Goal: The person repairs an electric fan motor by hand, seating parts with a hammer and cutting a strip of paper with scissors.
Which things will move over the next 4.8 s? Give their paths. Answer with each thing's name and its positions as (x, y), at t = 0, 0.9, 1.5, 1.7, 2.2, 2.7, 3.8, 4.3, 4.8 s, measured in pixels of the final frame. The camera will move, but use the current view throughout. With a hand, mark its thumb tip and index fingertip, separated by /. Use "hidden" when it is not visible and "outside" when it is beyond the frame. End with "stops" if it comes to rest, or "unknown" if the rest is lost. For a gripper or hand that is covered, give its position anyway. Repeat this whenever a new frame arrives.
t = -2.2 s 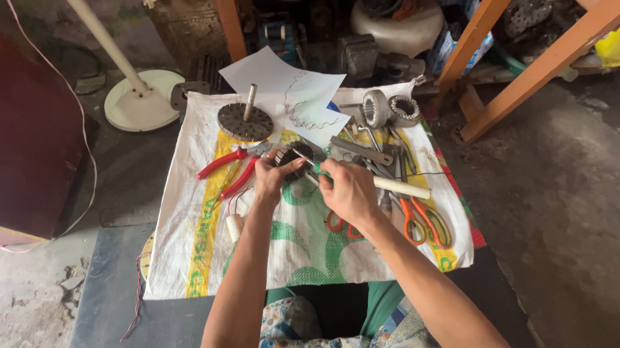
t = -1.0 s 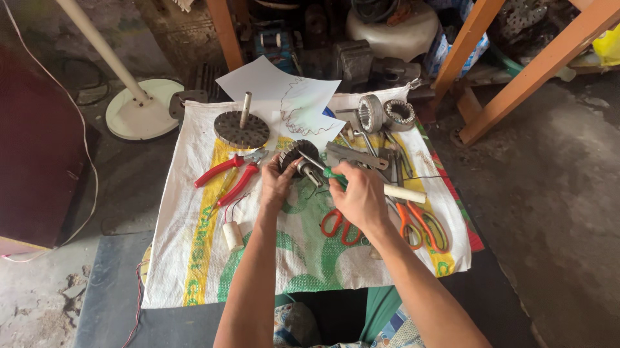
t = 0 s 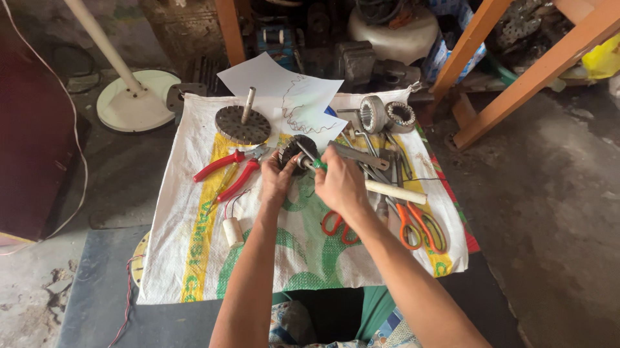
black slotted motor stator with shaft: (299, 155) (302, 160) (301, 175) (304, 178) (310, 179) (303, 176) (301, 174) stops
green-handled screwdriver: (317, 162) (351, 147) (359, 162) stops
hammer with pale handle: (384, 189) (384, 189) (371, 188) (371, 179) (350, 168) (339, 159) (330, 154) (327, 164) (325, 160)
left hand: (299, 156)/(296, 150) (301, 156)/(298, 151) (291, 152)/(297, 157) (303, 154)/(299, 162) (323, 192)/(286, 157) (314, 193)/(295, 159) stops
right hand: (319, 169)/(325, 159) (350, 152)/(357, 139) (373, 194)/(375, 184) (373, 185)/(376, 181) (344, 169)/(345, 162) (343, 158)/(336, 147) (347, 159)/(340, 148) (341, 163)/(335, 162) (343, 164)/(338, 161)

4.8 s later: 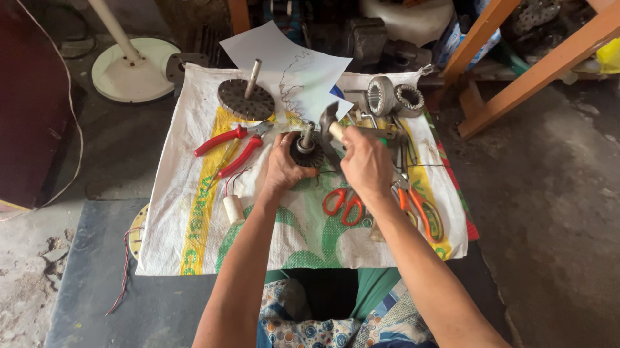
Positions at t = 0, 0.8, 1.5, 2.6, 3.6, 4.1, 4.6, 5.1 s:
black slotted motor stator with shaft: (306, 150) (305, 151) (305, 150) (303, 152) (304, 158) (310, 155) (319, 155) (316, 151)
hammer with pale handle: (342, 135) (353, 126) (343, 146) (339, 146) (367, 152) (370, 154) (357, 150) (364, 138)
left hand: (317, 173)/(299, 133) (317, 173)/(298, 133) (314, 173)/(296, 134) (312, 171)/(298, 135) (315, 191)/(285, 127) (325, 179)/(313, 138) (334, 177)/(314, 138) (330, 174)/(312, 135)
right hand: (352, 143)/(348, 140) (361, 134)/(358, 127) (349, 148)/(345, 147) (344, 147)/(340, 142) (361, 157)/(366, 148) (371, 169)/(370, 139) (363, 163)/(353, 137) (369, 151)/(363, 126)

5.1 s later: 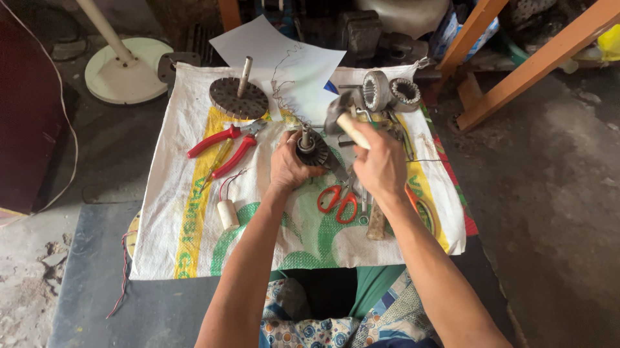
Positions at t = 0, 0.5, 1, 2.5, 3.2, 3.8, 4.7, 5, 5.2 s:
hammer with pale handle: (356, 134) (363, 139) (347, 158) (353, 148) (347, 148) (350, 144) (362, 159) (360, 149) (354, 143)
left hand: (324, 172)/(305, 133) (323, 172)/(304, 134) (320, 170)/(301, 135) (323, 178)/(299, 128) (322, 167)/(305, 132) (319, 167)/(301, 133) (326, 169)/(288, 124) (332, 176)/(292, 125) (320, 167)/(293, 130)
right hand: (362, 148)/(355, 123) (367, 151)/(364, 130) (355, 171)/(347, 151) (360, 162)/(351, 138) (350, 161)/(346, 140) (356, 156)/(347, 134) (363, 171)/(361, 152) (362, 159)/(358, 138) (358, 154)/(352, 134)

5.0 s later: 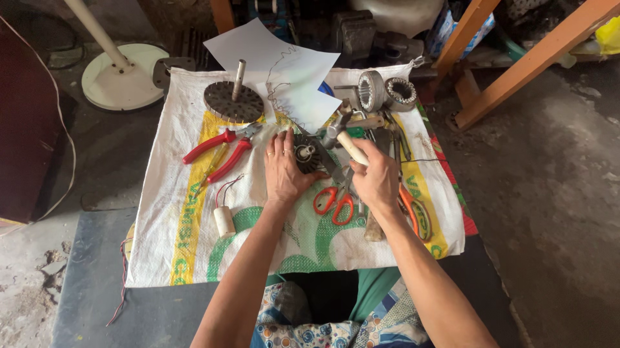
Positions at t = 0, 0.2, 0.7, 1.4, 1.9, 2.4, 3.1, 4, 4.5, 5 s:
hammer with pale handle: (355, 151) (349, 145) (331, 144) (341, 143) (349, 159) (356, 158) (348, 136) (352, 154) (352, 154) (329, 154)
left hand: (328, 178)/(288, 128) (316, 169)/(289, 133) (316, 172)/(296, 134) (313, 171)/(294, 133) (327, 172)/(280, 132) (314, 191)/(289, 131) (312, 166)/(293, 129) (331, 168)/(267, 136) (315, 185)/(294, 129) (309, 172)/(290, 134)
right hand: (356, 160)/(352, 140) (352, 156)/(346, 136) (339, 156)/(331, 137) (345, 153)/(340, 134) (348, 169)/(347, 151) (356, 169)/(356, 148) (353, 150)/(349, 129) (351, 164)/(350, 147) (350, 164)/(349, 142) (334, 164)/(326, 142)

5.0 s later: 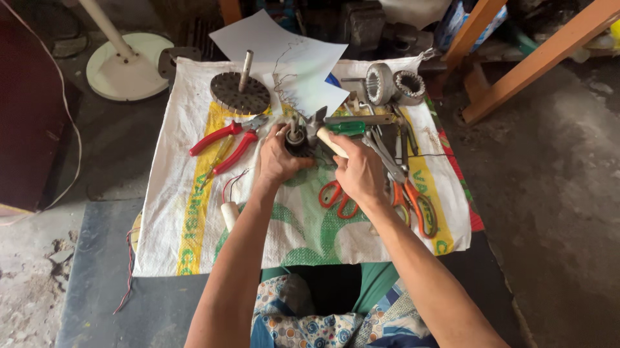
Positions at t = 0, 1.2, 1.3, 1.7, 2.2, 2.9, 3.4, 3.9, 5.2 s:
black slotted motor stator with shaft: (297, 142) (292, 146) (292, 148) (317, 138) (313, 143) (316, 144) (314, 134) (315, 131) (303, 140)
hammer with pale handle: (335, 145) (381, 142) (381, 139) (394, 144) stops
left hand: (314, 163)/(294, 124) (311, 139)/(282, 120) (292, 124)/(288, 125) (281, 125)/(301, 114) (302, 181)/(295, 140) (316, 148)/(310, 138) (303, 137)/(294, 128) (302, 133)/(293, 127) (323, 156)/(298, 134)
right hand: (340, 155)/(331, 132) (380, 146)/(380, 133) (379, 141)/(379, 131) (313, 160)/(325, 147) (324, 157)/(326, 141) (325, 147)/(321, 133) (330, 131)/(333, 125) (330, 135)/(332, 120) (295, 97)/(294, 97)

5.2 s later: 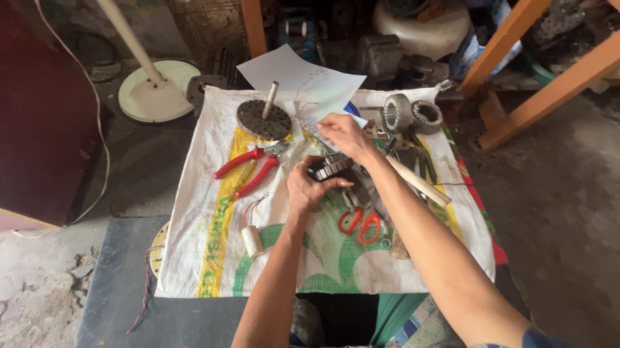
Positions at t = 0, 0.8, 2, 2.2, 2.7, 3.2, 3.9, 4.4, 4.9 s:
black slotted motor stator with shaft: (331, 170) (339, 173) (368, 177) (368, 177) (368, 177) (337, 158) (334, 158) stops
white paper strip: (325, 140) (351, 145) (336, 175) (342, 179) (359, 175) (377, 153) (358, 145) (362, 134) (343, 146)
left hand: (346, 185)/(322, 163) (351, 189)/(320, 154) (336, 191)/(337, 187) (337, 198)/(339, 189) (344, 197)/(353, 173) (335, 156)/(329, 146) (333, 158)/(328, 148) (331, 157)/(323, 147) (332, 159)/(322, 148)
right hand: (321, 127)/(319, 127) (375, 162)/(378, 162) (348, 212)/(345, 196) (345, 208)/(347, 205) (354, 197)/(356, 193) (364, 160)/(368, 165) (348, 148)/(353, 150) (348, 145)/(353, 144) (340, 143)/(342, 138)

